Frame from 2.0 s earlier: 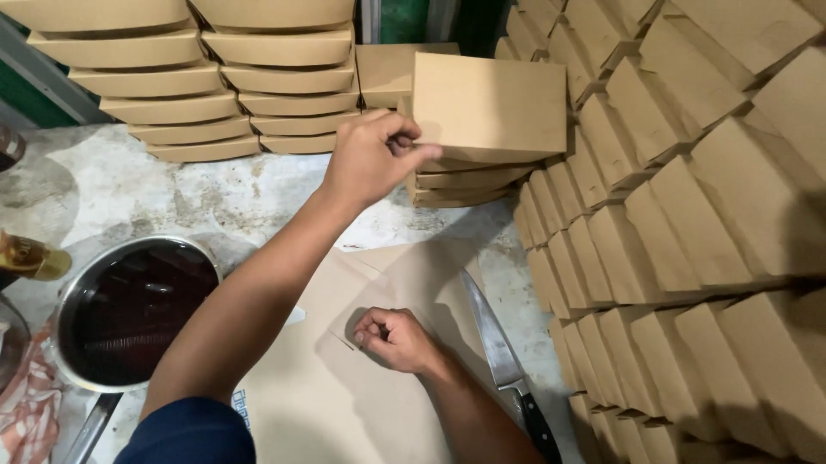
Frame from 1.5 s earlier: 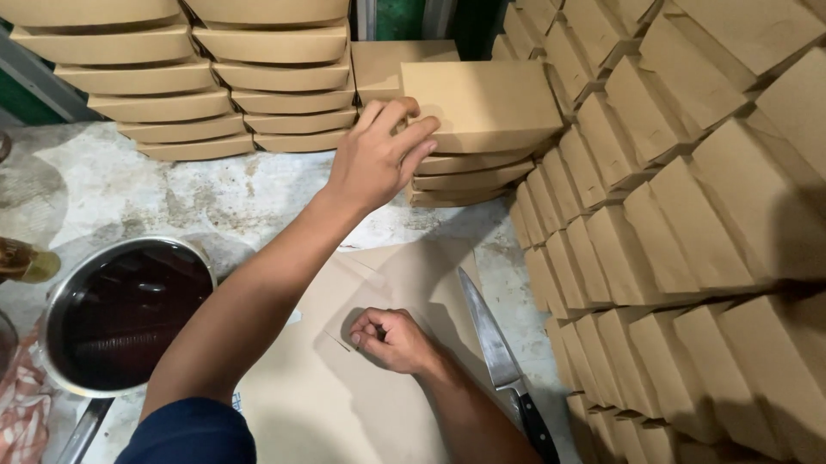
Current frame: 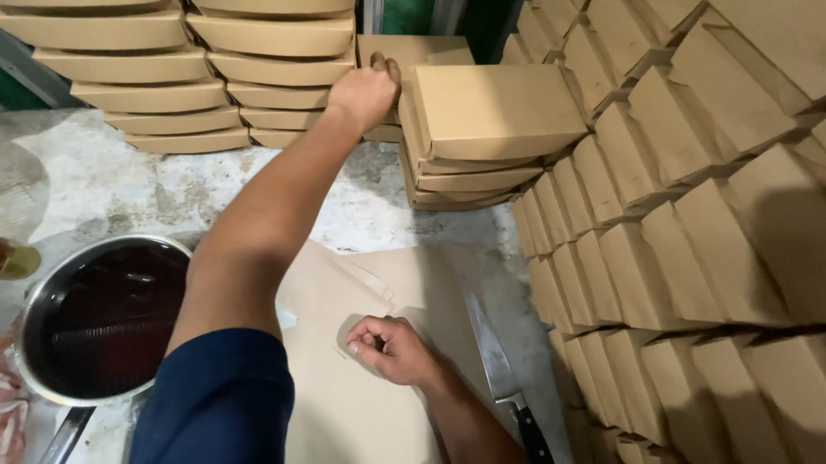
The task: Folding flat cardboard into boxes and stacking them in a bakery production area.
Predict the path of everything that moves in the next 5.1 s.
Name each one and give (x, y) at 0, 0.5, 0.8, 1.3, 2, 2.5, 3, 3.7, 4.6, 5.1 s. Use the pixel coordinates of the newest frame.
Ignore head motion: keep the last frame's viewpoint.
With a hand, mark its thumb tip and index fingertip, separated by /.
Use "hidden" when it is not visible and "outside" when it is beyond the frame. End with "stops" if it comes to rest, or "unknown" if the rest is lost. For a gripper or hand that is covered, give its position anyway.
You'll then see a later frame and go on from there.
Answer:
brown cardboard box: (416, 58) outside (498, 78) (413, 403) outside outside outside (393, 456) (399, 458) (395, 462)
paper liner sheet: (346, 284) (346, 284) (346, 284) (346, 284) (346, 284) (320, 288) (342, 350) outside outside outside
left hand: (377, 89)/(389, 58) (410, 14)/(387, 8) (384, 165)/(378, 98) outside/(344, 434) (346, 378)/(383, 384) (347, 348)/(347, 339) (237, 427)/(232, 390) outside outside outside
right hand: (352, 345)/(350, 347) (354, 347)/(353, 349) (353, 342)/(365, 301) (410, 425)/(508, 327) outside outside outside outside outside outside

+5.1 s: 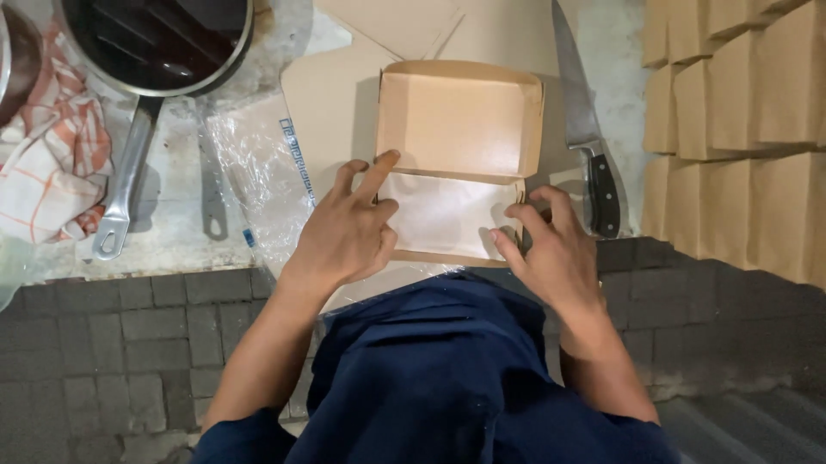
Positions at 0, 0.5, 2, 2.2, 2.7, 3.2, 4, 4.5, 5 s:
brown cardboard box: (457, 165) (450, 174) (481, 200) (478, 170) (487, 163) (489, 158) (493, 145) outside outside
left hand: (385, 221)/(384, 221) (374, 231)/(387, 191) (420, 259)/(429, 208) (428, 234)/(414, 183) (443, 240)/(428, 189) (446, 243)/(428, 190) (479, 234)/(447, 173) outside outside
right hand: (496, 233)/(510, 213) (502, 255)/(504, 200) (525, 206)/(559, 160) (472, 287)/(531, 203) (466, 244)/(484, 208) (474, 235)/(488, 206) (493, 292)/(495, 187) (488, 204)/(510, 163) (495, 211)/(500, 184)

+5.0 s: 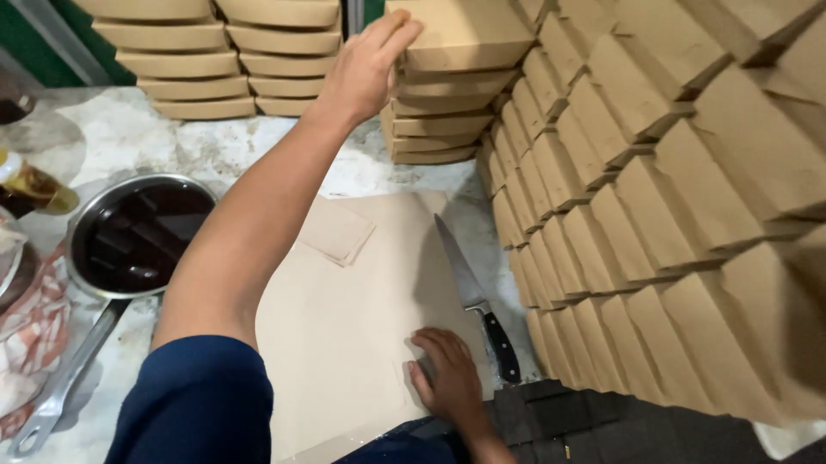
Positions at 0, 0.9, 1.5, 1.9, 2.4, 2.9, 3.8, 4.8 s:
brown cardboard box: hidden (367, 70) (371, 23) (398, 130) (445, 314) (413, 337) (399, 335) (399, 351)
paper liner sheet: (333, 231) (333, 231) (333, 231) (333, 231) (333, 231) (333, 231) (316, 222) (316, 244)
left hand: (381, 62)/(417, 25) (357, 91)/(356, 68) (369, 23)/(355, 2) outside (382, 358)/(386, 323) (313, 344)/(311, 359) (344, 269)/(341, 236) (341, 283)/(335, 257)
right hand: (413, 363)/(413, 340) (416, 346)/(410, 340) (420, 349)/(412, 343) (417, 356)/(412, 349) (429, 362)/(521, 296) (467, 373)/(497, 307) (458, 398)/(451, 382) (466, 410)/(463, 402)

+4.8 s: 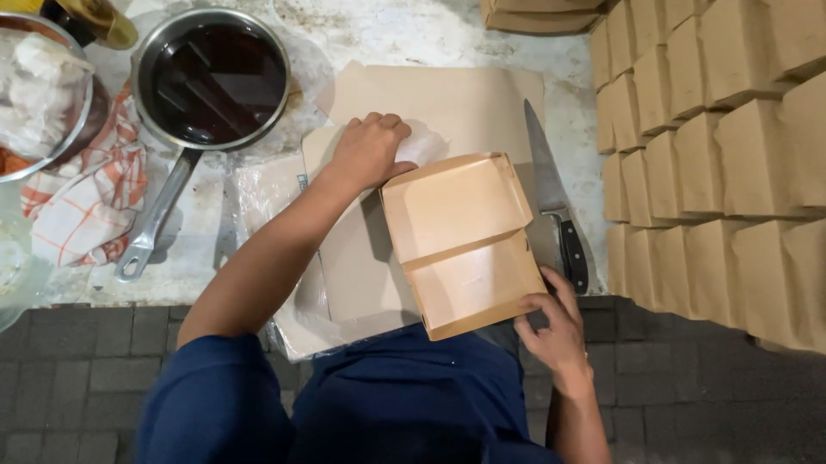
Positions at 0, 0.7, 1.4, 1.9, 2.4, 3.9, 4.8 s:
brown cardboard box: (462, 245) (487, 236) (461, 213) (467, 207) (471, 210) (471, 202) (476, 210)
paper liner sheet: (387, 119) (387, 103) (467, 198) (451, 244) (453, 250) (451, 235) (450, 245)
left hand: (410, 166)/(406, 137) (383, 115)/(389, 119) (433, 222)/(433, 237) (479, 299)/(480, 293) (416, 226)/(402, 215) (402, 198)/(397, 197) (416, 210)/(402, 217)
right hand: (521, 311)/(522, 303) (534, 310)/(536, 301) (480, 308)/(484, 296) (504, 319)/(503, 275) (496, 309)/(484, 285) (493, 295)/(489, 282) (463, 312)/(497, 278)

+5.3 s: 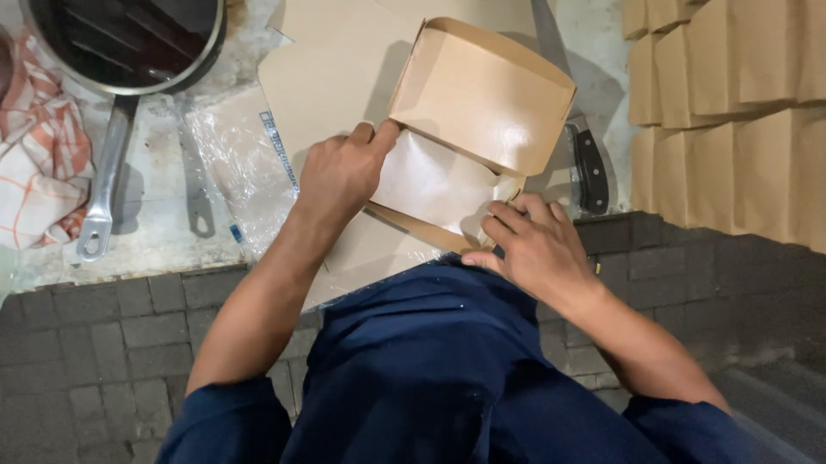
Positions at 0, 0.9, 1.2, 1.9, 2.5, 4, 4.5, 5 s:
brown cardboard box: (472, 139) (455, 158) (461, 159) (449, 135) (463, 180) (495, 106) outside outside
paper liner sheet: (435, 184) (425, 207) (436, 209) (448, 190) hidden hidden hidden hidden
left hand: (378, 136)/(380, 146) (380, 224)/(379, 184) (370, 211)/(380, 172) (381, 99)/(375, 64) (420, 249)/(426, 187) (476, 196)/(493, 143) outside outside
right hand: (463, 261)/(489, 223) (472, 280)/(476, 210) (475, 278)/(490, 222) (505, 227)/(529, 179) (521, 169)/(568, 148) (531, 291)/(548, 169) (339, 100)/(335, 74) (328, 87)/(363, 84)

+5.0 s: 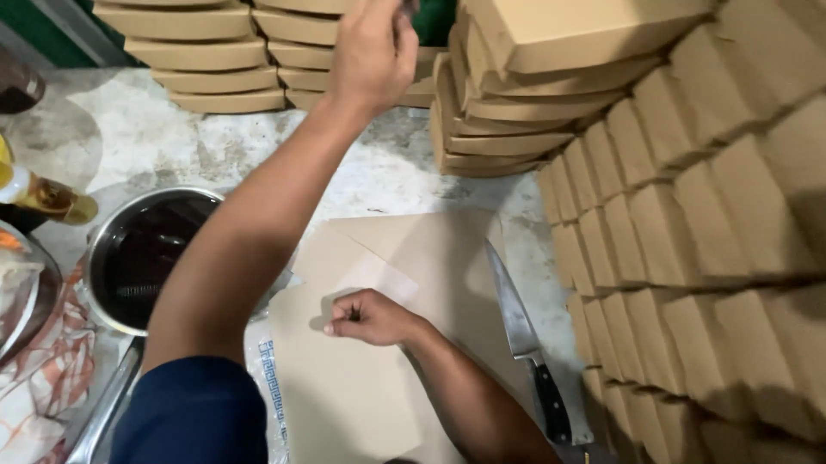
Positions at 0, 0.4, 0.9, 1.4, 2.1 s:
brown cardboard box: (421, 77) (426, 71) (423, 70) (419, 84) (347, 240)
left hand: (402, 17)/(411, 15) (407, 101)/(405, 73) (419, 86)/(425, 59) (407, 91)/(392, 103) (337, 294)/(320, 261)
right hand: (327, 329)/(357, 327) (329, 331)/(358, 323) (326, 337)/(349, 332) (321, 336)/(357, 324) (472, 207)/(456, 201)

